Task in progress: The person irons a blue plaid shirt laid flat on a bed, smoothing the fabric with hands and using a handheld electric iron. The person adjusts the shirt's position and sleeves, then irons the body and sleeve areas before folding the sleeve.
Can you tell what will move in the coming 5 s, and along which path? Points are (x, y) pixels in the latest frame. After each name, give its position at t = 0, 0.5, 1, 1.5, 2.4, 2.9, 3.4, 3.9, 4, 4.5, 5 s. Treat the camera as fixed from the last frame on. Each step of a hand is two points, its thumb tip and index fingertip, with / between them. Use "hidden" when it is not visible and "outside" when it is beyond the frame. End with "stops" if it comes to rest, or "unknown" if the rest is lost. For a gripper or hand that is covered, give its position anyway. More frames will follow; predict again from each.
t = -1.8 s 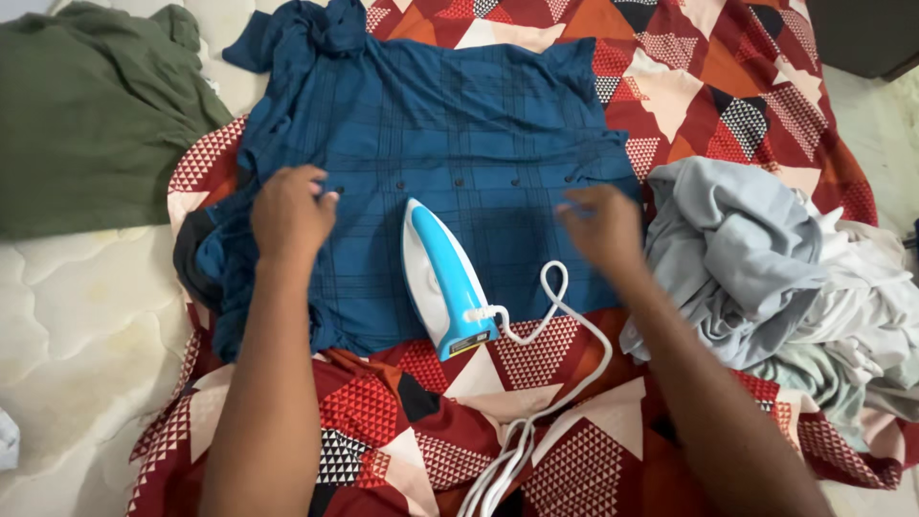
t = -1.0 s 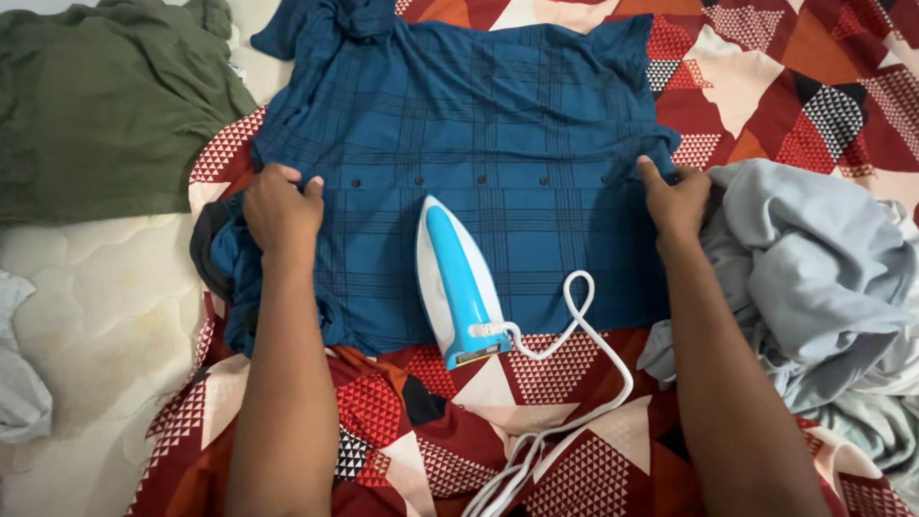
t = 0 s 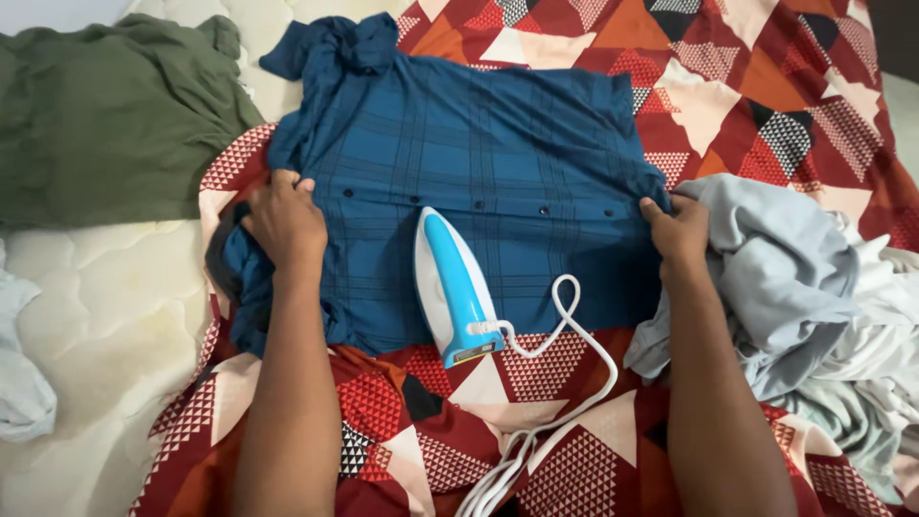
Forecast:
blue plaid shirt: (462, 195) (475, 215) (465, 230) (460, 229) (462, 219) (454, 228) (453, 224) (469, 149) (467, 164) (449, 251) (445, 252)
blue and white electric iron: (458, 289) (458, 289) (448, 335) (486, 407) stops
left hand: (309, 183)/(297, 182) (303, 224)/(285, 219) (364, 212)/(345, 198) (343, 269)/(339, 228) (320, 200)/(317, 181) (342, 230)/(334, 208) (335, 233)/(326, 209) (244, 164)/(253, 156) (280, 237)/(281, 221) (367, 240)/(347, 236) (393, 203)/(395, 187)
right hand: (640, 201)/(641, 202) (653, 233)/(685, 213) (465, 381)/(462, 323) (521, 320)/(516, 303) (622, 209)/(631, 196) (601, 233)/(610, 220) (601, 213)/(626, 229) (744, 144)/(753, 146) (734, 180)/(739, 171) (672, 203)/(669, 204) (618, 209)/(632, 198)

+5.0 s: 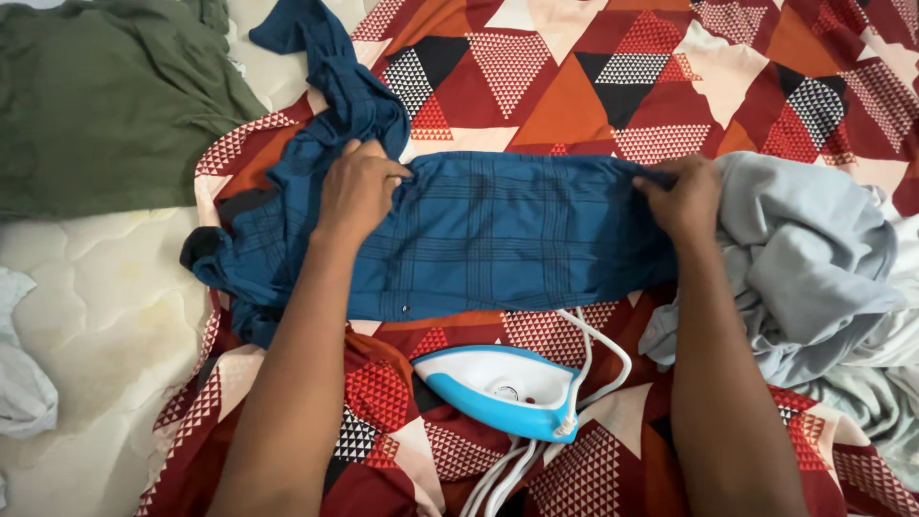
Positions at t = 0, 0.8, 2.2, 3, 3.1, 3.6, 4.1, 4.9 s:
blue plaid shirt: (459, 233) (483, 253) (467, 255) (469, 231) (469, 228) (457, 236) (445, 204) (467, 224)
left hand: (404, 182)/(407, 166) (447, 226)/(429, 207) (411, 224)/(394, 211) (415, 164)/(392, 116) (383, 144)/(354, 103) (374, 198)/(348, 191) (294, 112)/(183, 58) (382, 214)/(367, 185)
right hand: (641, 185)/(656, 173) (725, 284)/(716, 278) (598, 239)/(605, 236) (646, 176)/(677, 156) (621, 189)/(650, 169) (585, 193)/(610, 184) (678, 154)/(715, 132) (602, 287)/(582, 266)

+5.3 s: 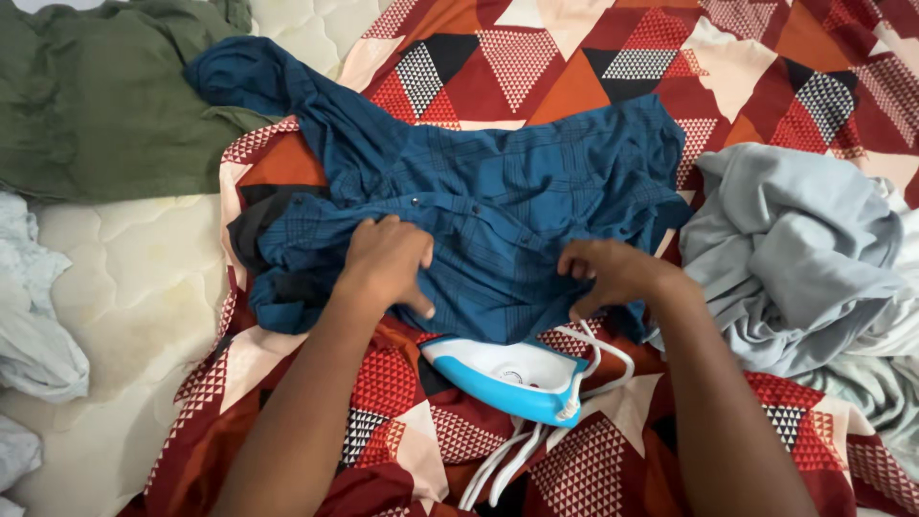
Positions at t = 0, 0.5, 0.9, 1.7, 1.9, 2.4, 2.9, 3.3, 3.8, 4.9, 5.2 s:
blue plaid shirt: (474, 223) (470, 236) (473, 228) (470, 226) (472, 224) (476, 205) (482, 203) (475, 221) (488, 228) stops
left hand: (419, 315)/(419, 261) (415, 338)/(388, 329) (365, 150)/(321, 139) (334, 130)/(287, 83) (333, 148)/(288, 129) (318, 87)/(296, 92) (351, 88)/(320, 58) (351, 175)/(331, 157) (382, 236)/(358, 191) (366, 253)/(369, 255) (366, 245)/(361, 234)
right hand: (579, 323)/(564, 274) (589, 334)/(563, 313) (620, 159)/(634, 152) (654, 143)/(664, 141) (617, 145)/(652, 121) (686, 119)/(702, 121) (670, 130)/(704, 95) (653, 179)/(670, 182) (662, 226)/(658, 213) (648, 242)/(637, 237) (716, 202)/(706, 193)

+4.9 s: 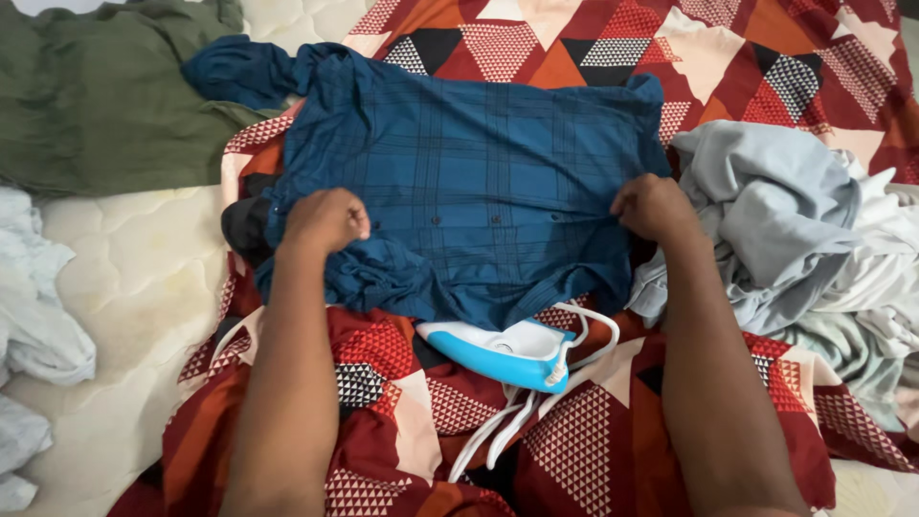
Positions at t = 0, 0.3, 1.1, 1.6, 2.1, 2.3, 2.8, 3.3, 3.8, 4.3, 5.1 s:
left hand: (360, 227)/(363, 229) (360, 218)/(355, 209) (377, 248)/(370, 228) (350, 228)/(363, 223) (345, 263)/(352, 230) (340, 256)/(356, 226) (318, 258)/(337, 237) (358, 161)/(340, 139) (345, 87)/(329, 109) (298, 62)/(295, 60) (394, 267)/(385, 252)
right hand: (624, 213)/(614, 209) (684, 172)/(675, 164) (599, 243)/(599, 211) (632, 221)/(617, 207) (586, 240)/(609, 224) (585, 235)/(592, 204) (630, 219)/(625, 215) (636, 139)/(641, 141) (645, 103)/(654, 105) (664, 96)/(684, 75) (527, 276)/(548, 284)

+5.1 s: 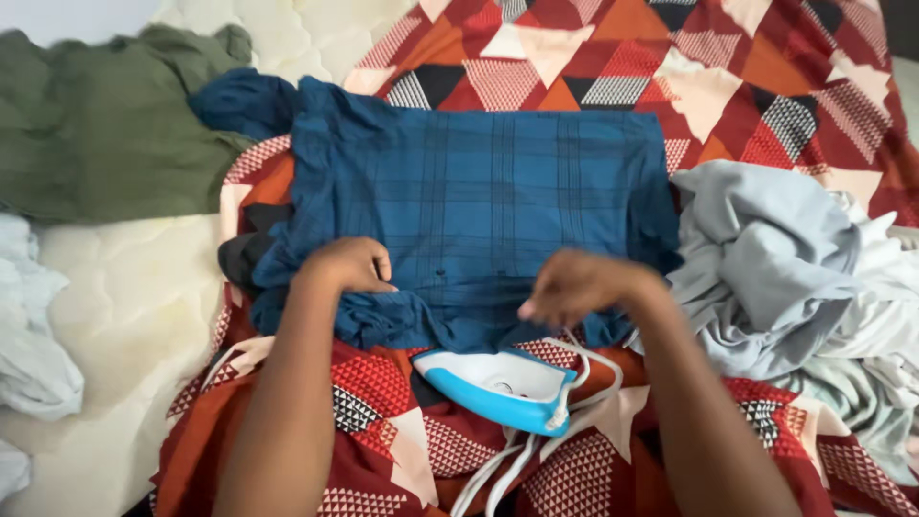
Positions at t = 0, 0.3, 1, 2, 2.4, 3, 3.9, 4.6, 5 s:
blue plaid shirt: (467, 223) (469, 232) (437, 239) (438, 249) stops
blue and white electric iron: (497, 389) (485, 390) (528, 222) (501, 232) (499, 389) (505, 366) (450, 221) (428, 235) (411, 249)
left hand: (392, 296)/(382, 280) (396, 299)/(384, 268) (484, 362)/(485, 326) (438, 272)/(424, 270) (398, 270)/(390, 263) (402, 271)/(394, 262) (401, 270)/(378, 187) (378, 282)/(356, 183) (332, 200)/(328, 177)
right hand: (526, 311)/(547, 318) (507, 449)/(494, 393) (523, 209)/(538, 145) (493, 232)/(506, 182) (515, 412)/(499, 380) (512, 384)/(510, 353) (446, 229)/(453, 167) (411, 221)/(434, 175) (400, 240)/(416, 195)

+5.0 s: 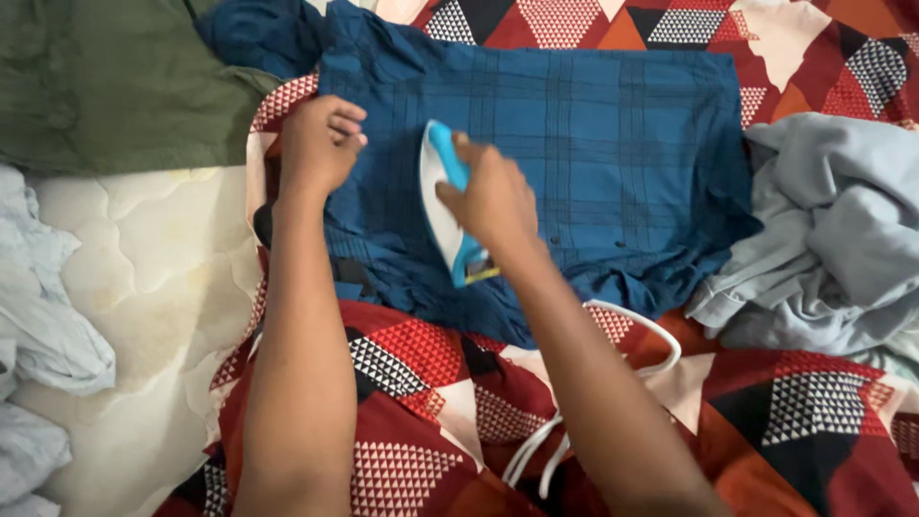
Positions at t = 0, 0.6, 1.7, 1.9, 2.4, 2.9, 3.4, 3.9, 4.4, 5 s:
blue plaid shirt: (543, 175) (523, 180) stops
blue and white electric iron: (452, 204) (418, 206) (418, 224) (415, 195) (442, 209) (458, 204) (476, 183) (481, 142) (497, 136) (521, 136)
left hand: (364, 147)/(358, 121) (336, 146)/(331, 123) (366, 182)/(365, 129) (372, 212)/(366, 133) (387, 229)/(366, 127) (384, 227)/(368, 130) (384, 227)/(366, 128) (384, 224)/(367, 126) (442, 221)/(422, 129) (443, 222)/(422, 129)
right hand: (445, 193)/(462, 142) (407, 198)/(422, 144) (420, 211)/(419, 162) (416, 184)/(422, 132) (437, 204)/(448, 151) (462, 198)/(474, 145) (477, 171)/(492, 121) (481, 121)/(496, 70) (496, 115)/(509, 66) (519, 119)/(537, 67)

